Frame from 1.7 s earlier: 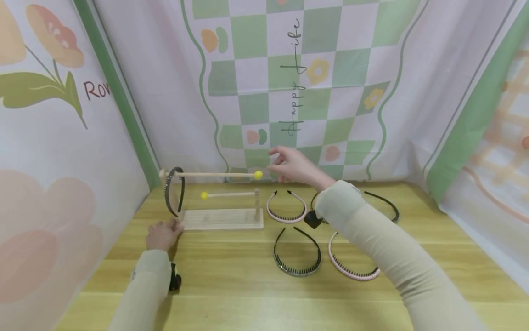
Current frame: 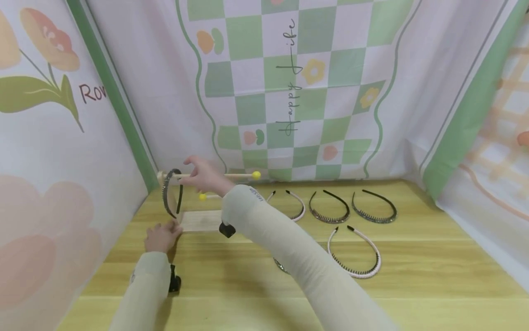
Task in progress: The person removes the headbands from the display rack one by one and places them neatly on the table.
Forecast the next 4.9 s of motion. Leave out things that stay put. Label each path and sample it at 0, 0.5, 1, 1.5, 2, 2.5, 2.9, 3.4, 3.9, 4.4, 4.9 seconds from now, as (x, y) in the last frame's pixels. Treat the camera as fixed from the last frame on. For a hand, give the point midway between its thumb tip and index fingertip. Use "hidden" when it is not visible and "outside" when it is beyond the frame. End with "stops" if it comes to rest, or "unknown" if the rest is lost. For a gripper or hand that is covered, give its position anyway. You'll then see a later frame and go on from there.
black toothed headband: (173, 192) (171, 190) (171, 191) (170, 191) (175, 190) (191, 174) (208, 164) (238, 157) (267, 158) (298, 160) (336, 166)
right hand: (192, 173) (182, 180) (177, 183) (173, 186) (180, 180) (201, 164) (220, 155) (251, 148) (281, 147) (318, 150) (360, 159)

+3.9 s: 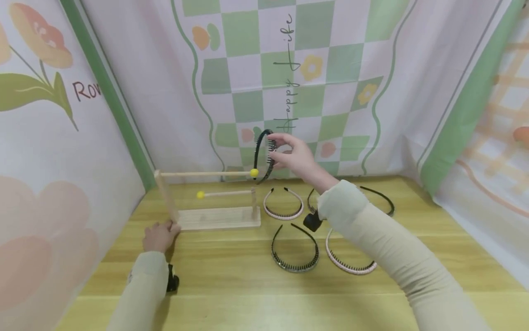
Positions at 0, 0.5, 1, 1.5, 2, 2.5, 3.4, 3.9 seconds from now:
black toothed headband: (265, 155) (296, 158) (335, 163) (368, 174) (391, 192) (404, 211) (409, 242) (410, 247)
right hand: (279, 145) (316, 147) (358, 157) (391, 168) (414, 186) (427, 209) (435, 250) (420, 264)

